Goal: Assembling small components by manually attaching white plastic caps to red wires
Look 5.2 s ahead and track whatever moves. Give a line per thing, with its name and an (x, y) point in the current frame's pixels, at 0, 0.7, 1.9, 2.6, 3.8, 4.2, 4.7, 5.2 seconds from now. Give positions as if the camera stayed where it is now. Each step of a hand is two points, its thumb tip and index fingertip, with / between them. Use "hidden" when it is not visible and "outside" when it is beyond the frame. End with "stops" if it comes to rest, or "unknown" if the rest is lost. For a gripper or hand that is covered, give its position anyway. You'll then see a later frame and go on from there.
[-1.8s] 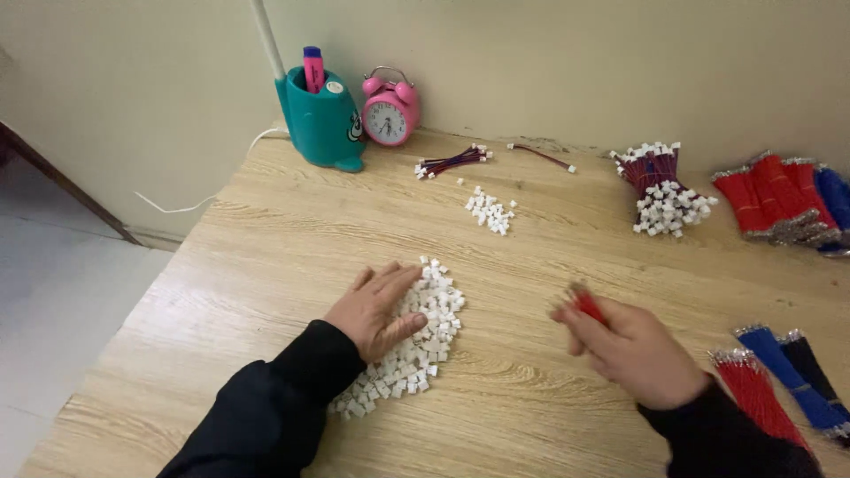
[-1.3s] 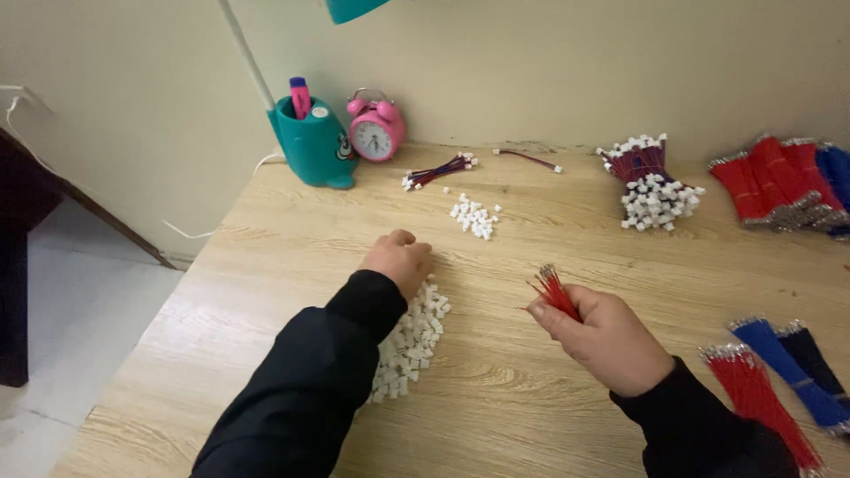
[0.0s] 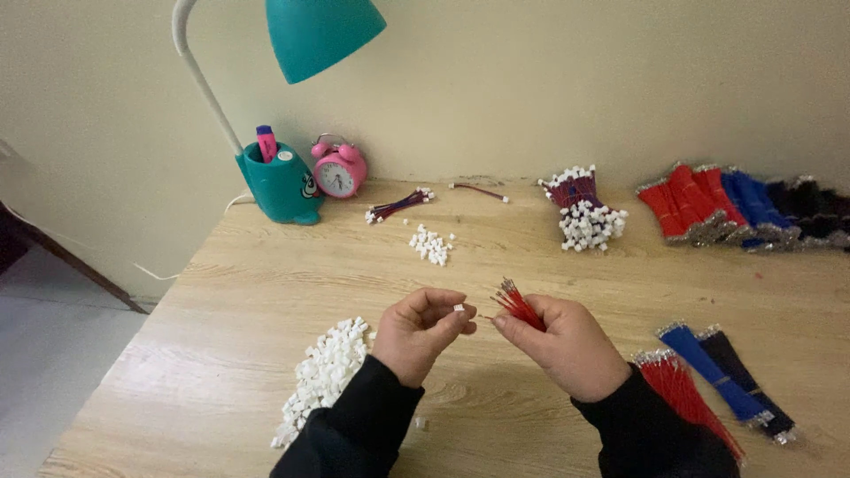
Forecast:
bunch of red wires: (519, 308) (517, 314) (501, 322) (578, 269) (504, 334) stops
white plastic cap: (460, 308) (471, 325) (477, 330) hidden hidden (469, 330) stops
single red wire: (486, 317) (470, 318) (483, 319) (512, 335) hidden hidden hidden hidden
left hand: (466, 316)/(462, 302) (468, 327)/(476, 320) (470, 331)/(477, 322) (477, 332)/(484, 332) (457, 342)/(466, 335) (471, 348)/(475, 357) (453, 342)/(462, 338) (457, 344)/(471, 345)
right hand: (498, 321)/(525, 337) (496, 324)/(511, 337) (491, 330)/(513, 343) (559, 268)/(552, 275) (487, 346)/(500, 359) (484, 353)/(499, 363) (485, 350)/(491, 357) (487, 352)/(508, 365)

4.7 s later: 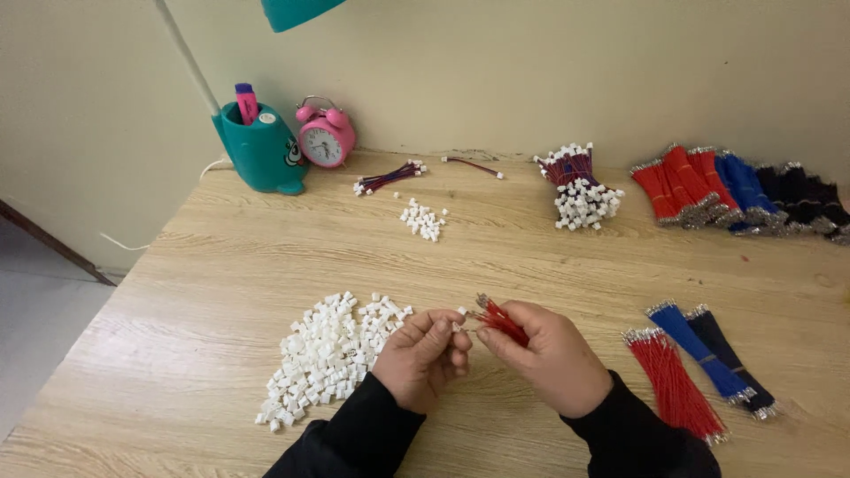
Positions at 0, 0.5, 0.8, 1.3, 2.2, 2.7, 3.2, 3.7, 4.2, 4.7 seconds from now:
bunch of red wires: (501, 321) (498, 320) (496, 322) (484, 329) (555, 271) (517, 304) (517, 310) stops
white plastic cap: (457, 327) (462, 333) (462, 332) (466, 335) (485, 357) stops
single red wire: (471, 329) (474, 333) (476, 335) (493, 346) (526, 367) stops
left hand: (447, 323)/(456, 319) (452, 325)/(466, 326) (452, 326)/(465, 325) (458, 326)/(466, 341) (422, 308)/(415, 286) (455, 320)/(453, 308) (476, 321)/(479, 313) (469, 326)/(472, 309) stops
right hand: (483, 332)/(488, 339) (484, 334)/(505, 347) (486, 338)/(510, 350) (476, 342)/(491, 351) (538, 279)/(536, 284) (505, 307)/(505, 323) (500, 319)/(497, 324) (495, 326)/(507, 337) (498, 324)/(520, 343) (499, 323)/(514, 339)

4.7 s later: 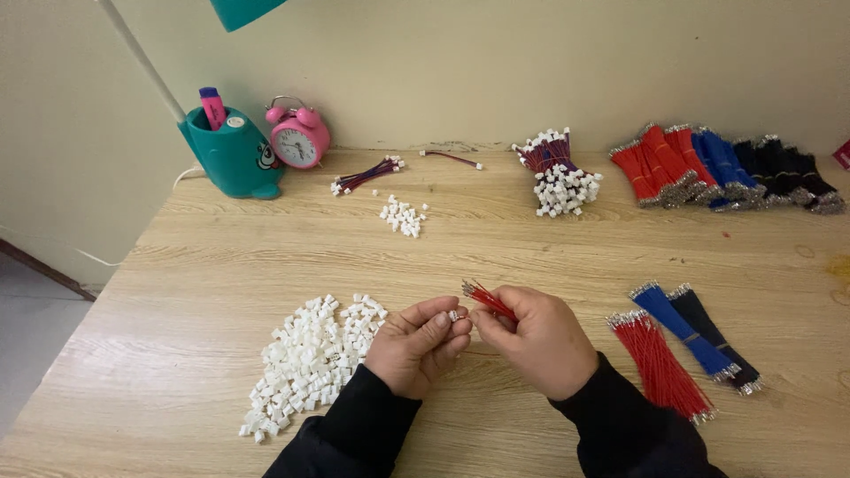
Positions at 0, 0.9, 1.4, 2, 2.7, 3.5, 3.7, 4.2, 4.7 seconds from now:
bunch of red wires: (491, 303) (525, 271) (477, 307) (513, 337) (499, 329) (488, 322) (492, 319) (496, 326) (503, 324)
single red wire: (465, 315) (483, 323) hidden hidden hidden hidden hidden hidden hidden
left hand: (447, 321)/(453, 304) (450, 314)/(454, 305) (446, 356)/(447, 343) (364, 330)/(363, 315) (424, 323)/(426, 313) (453, 333)/(457, 328) (455, 334)/(457, 325) (454, 334)/(459, 328) (450, 337)/(457, 321)
right hand: (478, 316)/(494, 331) (511, 279)/(502, 287) (474, 321)/(480, 333) (505, 346)/(488, 350) (493, 340)/(475, 344) (472, 338)/(465, 338) (474, 336)/(469, 335) (471, 340)/(476, 343) (475, 342)/(475, 335)

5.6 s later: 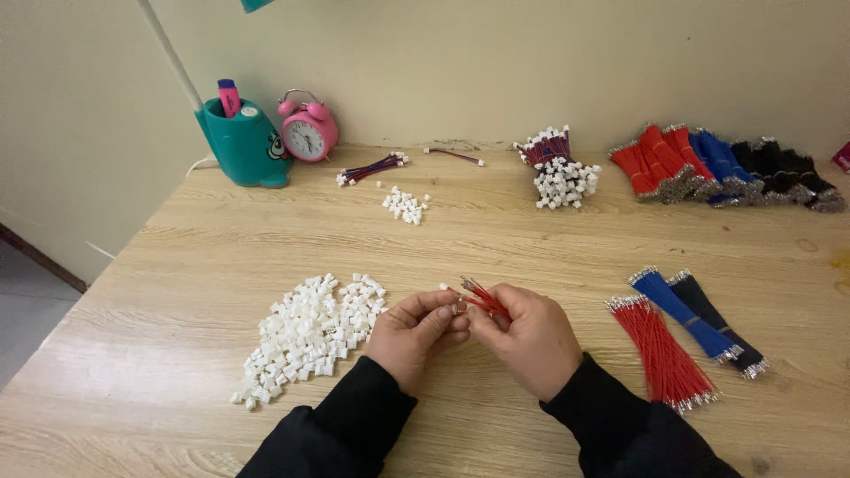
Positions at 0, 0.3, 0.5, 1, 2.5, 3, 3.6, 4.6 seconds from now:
bunch of red wires: (487, 300) (482, 304) (491, 302) (521, 255) (489, 296) (496, 292) (492, 296) (480, 304)
single red wire: (465, 308) (470, 308) (473, 308) (482, 309) stops
left hand: (448, 311)/(453, 300) (455, 316)/(459, 303) (456, 307)/(459, 300) (390, 290)/(395, 277) (452, 307)/(455, 310) (440, 305)/(447, 301) stops
right hand: (474, 313)/(486, 325) (469, 317)/(470, 323) (476, 310)/(472, 310) (514, 254)/(510, 268) (469, 306)/(472, 316) (479, 309)/(480, 312) (477, 315)/(488, 324) (476, 320)/(493, 328)

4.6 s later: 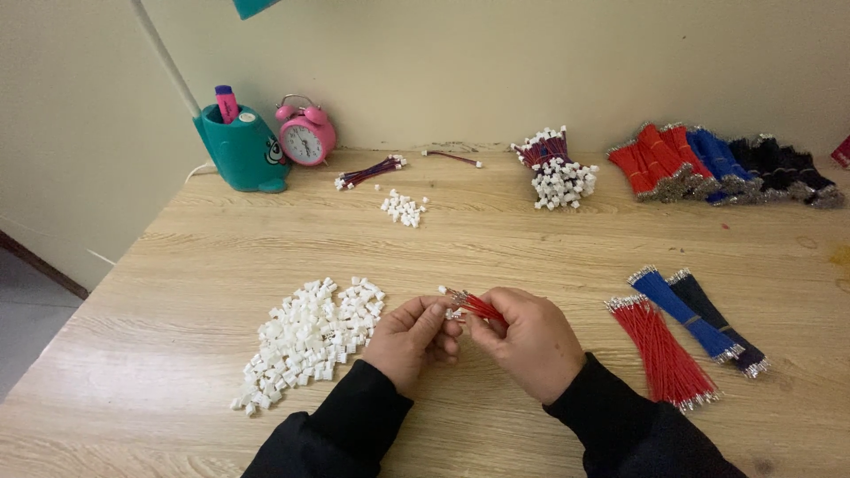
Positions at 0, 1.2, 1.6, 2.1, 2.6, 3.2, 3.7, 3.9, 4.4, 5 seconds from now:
bunch of red wires: (479, 307) (500, 275) (494, 277) (490, 300) (493, 302) (491, 301) (488, 302) (488, 303) (483, 307) (502, 287)
white plastic cap: (450, 313) (454, 342) stops
white plastic cap: hidden hidden hidden hidden hidden (444, 309) (447, 309) (449, 310) (455, 312) (462, 316)
single red wire: (462, 315) (472, 339) stops
single red wire: hidden hidden hidden hidden hidden (462, 310) (460, 312) (461, 313) (472, 315) (486, 319)
left hand: (440, 306)/(454, 306) (385, 299)/(380, 299) (392, 302)/(391, 295) (442, 309)/(441, 300) (454, 315)/(455, 316) (438, 312)/(444, 297) (441, 312)/(445, 298) (442, 314)/(448, 300) (451, 317)/(453, 302) (385, 298)/(385, 287)
right hand: (476, 323)/(493, 331) (491, 284)/(493, 296) (488, 288)/(486, 281) (470, 312)/(489, 327) (470, 315)/(471, 313) (471, 311)/(476, 320) (471, 313)/(484, 329) (470, 311)/(493, 331) (467, 312)/(477, 328) (492, 290)/(492, 299)

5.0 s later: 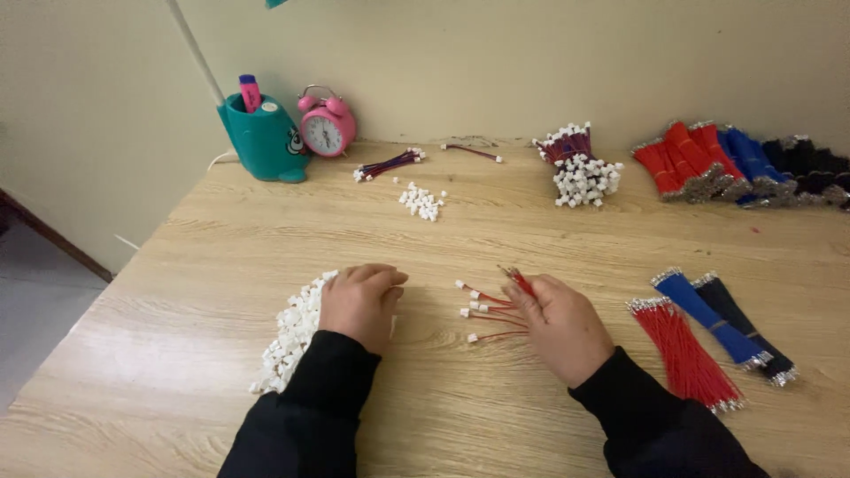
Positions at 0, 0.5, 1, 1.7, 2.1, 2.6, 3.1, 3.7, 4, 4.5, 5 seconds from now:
bunch of red wires: (522, 284) (521, 279) (519, 278) (508, 301) (510, 300) (511, 301) (506, 303) (505, 307) (500, 313) (503, 308) (528, 278)
single red wire: hidden hidden hidden hidden hidden hidden (481, 306) (483, 309) (487, 308) (495, 306) (502, 305)
left hand: (402, 291)/(403, 280) (396, 300)/(394, 297) (411, 301)/(409, 293) (418, 296)/(418, 301) (464, 310)/(463, 297) (456, 310)/(457, 296) (460, 313)/(459, 288) (467, 315)/(460, 297) (466, 318)/(461, 300) (469, 314)/(467, 304) (409, 316)/(406, 303)
right hand: (512, 287)/(511, 296) (508, 282)/(504, 284) (514, 282)/(511, 288) (491, 304)/(506, 321) (489, 311)/(496, 321) (490, 309)/(498, 322) (488, 309)/(511, 332) (487, 311)/(513, 330) (484, 317)/(504, 333) (484, 310)/(496, 323) (513, 275)/(513, 283)

